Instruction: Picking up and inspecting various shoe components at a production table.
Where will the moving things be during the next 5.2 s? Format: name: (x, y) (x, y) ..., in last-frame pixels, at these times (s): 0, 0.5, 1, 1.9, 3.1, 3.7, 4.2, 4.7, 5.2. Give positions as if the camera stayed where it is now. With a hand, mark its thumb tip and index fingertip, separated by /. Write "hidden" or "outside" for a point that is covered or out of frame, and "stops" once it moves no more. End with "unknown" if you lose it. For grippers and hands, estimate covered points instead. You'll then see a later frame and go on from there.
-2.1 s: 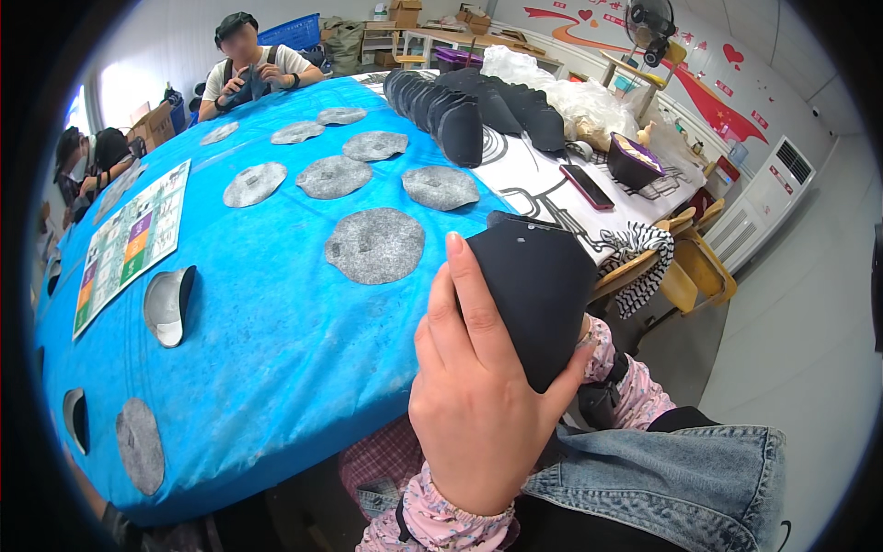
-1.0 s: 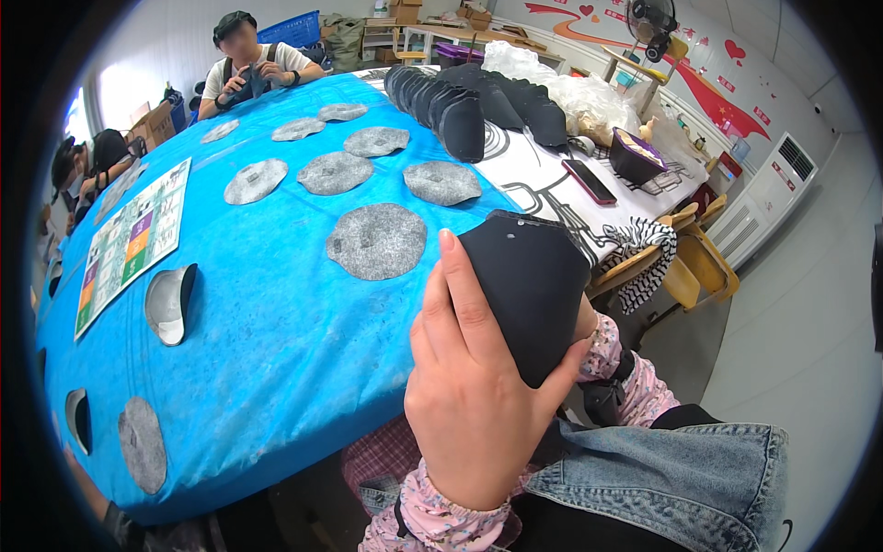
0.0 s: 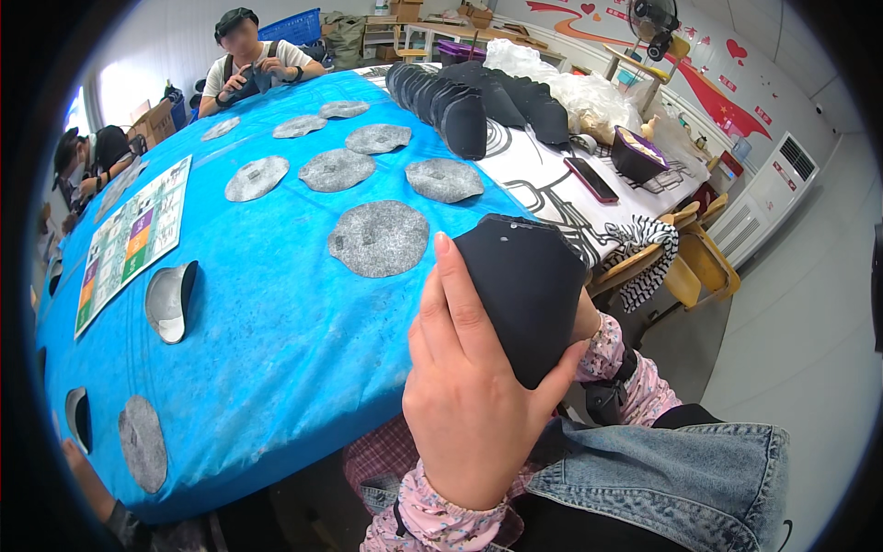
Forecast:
black shoe heel piece with gray lining: (526, 294) (431, 374) (299, 392) (321, 398) (294, 339) (306, 358) (303, 350) (293, 353) (359, 363)
left hand: (561, 343)/(436, 236) (478, 392)/(360, 308) (336, 422)/(240, 394) (296, 392)/(292, 363) (269, 345)/(295, 324) (276, 342)/(304, 307) (275, 345)/(305, 310) (272, 358)/(267, 323) (352, 416)/(295, 354)
right hand: (518, 273)/(494, 247) (453, 350)/(447, 336) (324, 379)/(323, 366) (319, 377)/(321, 362) (295, 232)/(262, 226) (334, 323)/(300, 268) (336, 316)/(319, 275) (349, 307)/(344, 282) (440, 335)/(409, 337)

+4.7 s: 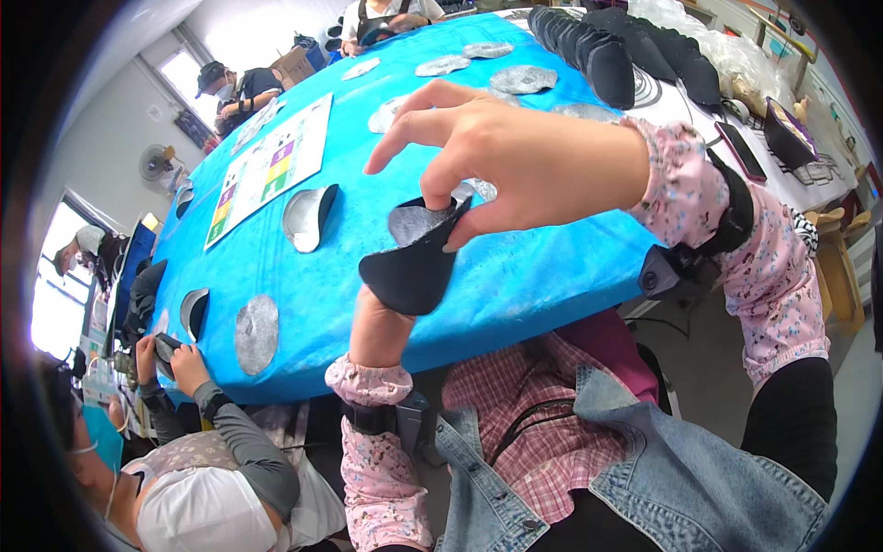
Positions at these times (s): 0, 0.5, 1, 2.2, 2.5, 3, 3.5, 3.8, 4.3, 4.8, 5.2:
black shoe heel piece with gray lining: (414, 265) (478, 286) (481, 295) (478, 301) (472, 293) (476, 292) (475, 299) (484, 317) (482, 330) (473, 315) (425, 232)
left hand: (396, 268)/(399, 237) (456, 332)/(418, 267) (474, 304)/(433, 238) (435, 282)/(438, 271) (448, 298)/(402, 266) (462, 275)/(444, 254) (433, 283)/(441, 260) (432, 292)/(436, 278) (441, 301)/(456, 280) (421, 280)/(416, 270) (426, 270)/(400, 253)
right hand: (468, 229)/(465, 206) (564, 277)/(533, 272) (508, 294)/(508, 243) (486, 287)/(497, 254) (482, 279)/(497, 252) (483, 276)/(499, 247) (504, 262)/(494, 251) (511, 273)/(493, 262) (508, 301)/(498, 278) (512, 277)/(513, 271) (523, 231)/(482, 216)

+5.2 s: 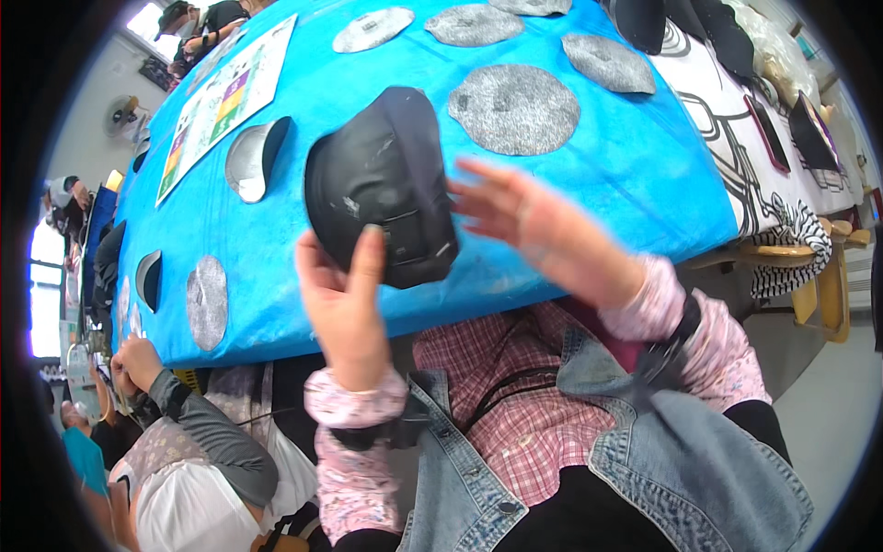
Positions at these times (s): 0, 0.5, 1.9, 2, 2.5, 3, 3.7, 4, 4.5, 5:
black shoe heel piece with gray lining: (382, 186) (425, 241) (432, 266) (456, 321) (466, 355) (479, 355) (475, 374) (462, 359) (469, 375) (408, 296)
left hand: (383, 239)/(351, 214) (415, 250)/(297, 142) (384, 267)/(362, 215) (380, 309)/(382, 283) (390, 323)/(387, 295) (413, 315)/(424, 293) (438, 322)/(449, 309) (382, 298)/(383, 288) (352, 277)/(435, 277) (390, 309)/(418, 244)
right hand: (520, 202)/(459, 167) (461, 229)/(443, 186) (483, 237)/(466, 207) (530, 253)/(496, 241) (539, 294)/(494, 279) (532, 306)/(494, 279) (496, 321)/(472, 294) (498, 299)/(525, 286) (484, 302)/(526, 284) (459, 362)/(425, 267)

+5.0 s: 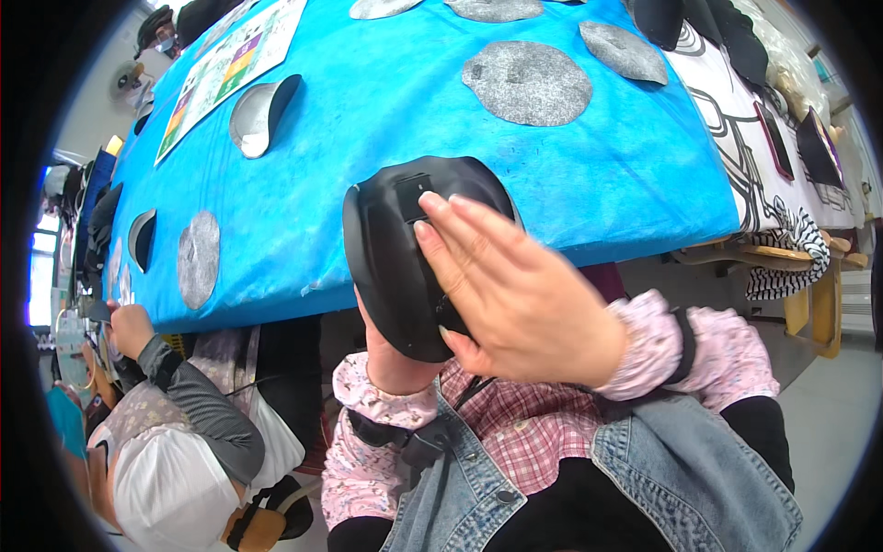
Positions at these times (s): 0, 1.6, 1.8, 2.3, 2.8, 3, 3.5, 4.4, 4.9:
black shoe heel piece with gray lining: (411, 248) (358, 225) (415, 224) (474, 293) (481, 344) (479, 348) (389, 164) outside (655, 16)
left hand: (390, 263)/(425, 200) (315, 267)/(309, 203) (320, 230)/(374, 162) (357, 236)/(432, 233) (381, 252)/(447, 270) (401, 245)/(460, 269) (309, 208)/(370, 159) outside/(670, 518) (837, 413)/(805, 399)
right hand: (460, 321)/(434, 216) (486, 291)/(482, 124) (495, 144)/(516, 60) (502, 280)/(542, 226) (493, 299)/(530, 258) (498, 291)/(519, 259) (403, 377)/(386, 223) (702, 14)/(686, 10) (649, 26)/(676, 34)

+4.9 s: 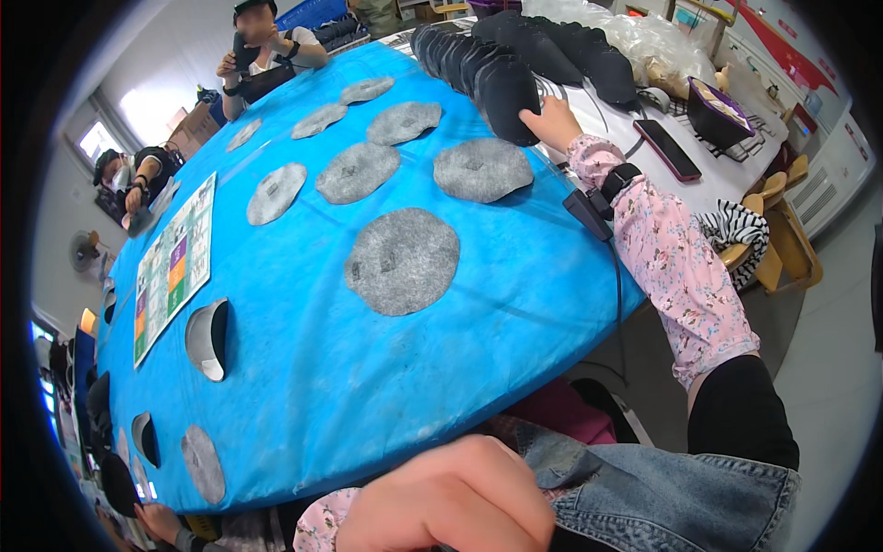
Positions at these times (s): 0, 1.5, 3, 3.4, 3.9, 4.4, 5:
black shoe heel piece with gray lining: (509, 99) (519, 114) stops
curved black heel piece with silvery inside: (207, 339) (251, 334) (256, 389) (256, 389) (256, 389) (294, 393) (368, 380)
round gray lining with black back: (483, 168) (499, 175) (353, 445) (353, 447) (385, 398) (401, 379) (419, 358)
left hand: outside (264, 366)/(208, 330) (353, 478)/(241, 419) (355, 480)/(246, 418) (301, 387)/(223, 361) (248, 356)/(272, 338) (313, 332)/(359, 316)
right hand: (511, 110)/(541, 99) (552, 182)/(543, 172) (373, 454)/(333, 391) (378, 435)/(377, 415) (434, 374)/(434, 366) (450, 357)/(458, 343) (481, 343)/(478, 332)

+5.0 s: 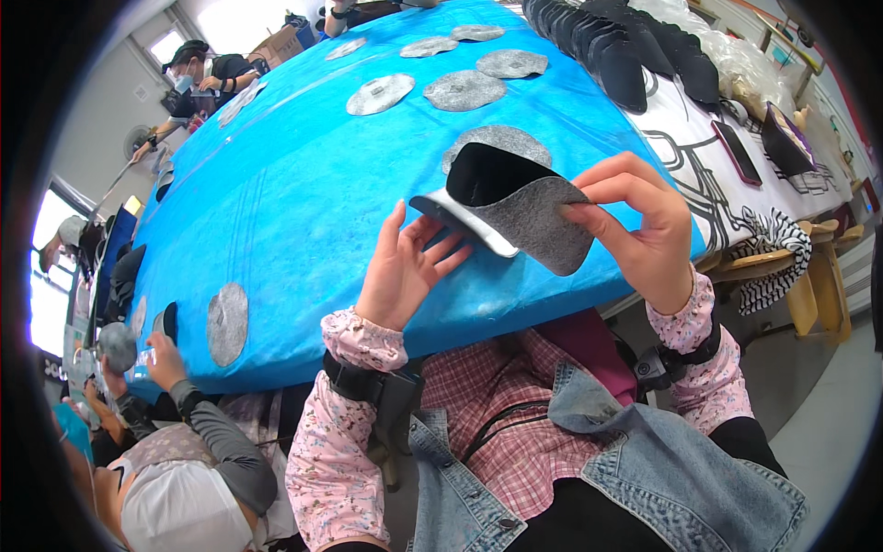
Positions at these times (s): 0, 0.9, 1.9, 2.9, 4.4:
curved black heel piece with silvery inside: (462, 224) (499, 298) (610, 289) (614, 294) (617, 292)
round gray lining with black back: (521, 204) (567, 228) (623, 219) (629, 228) (629, 221)
left hand: (403, 197)/(446, 200) (555, 346)/(443, 229) (644, 340)/(538, 206) (650, 344)/(541, 207) (654, 344)/(544, 203)
right hand: (573, 210)/(575, 196) (591, 211)/(583, 212) (596, 245)/(578, 230) (595, 252)/(579, 237) (595, 254)/(580, 234)

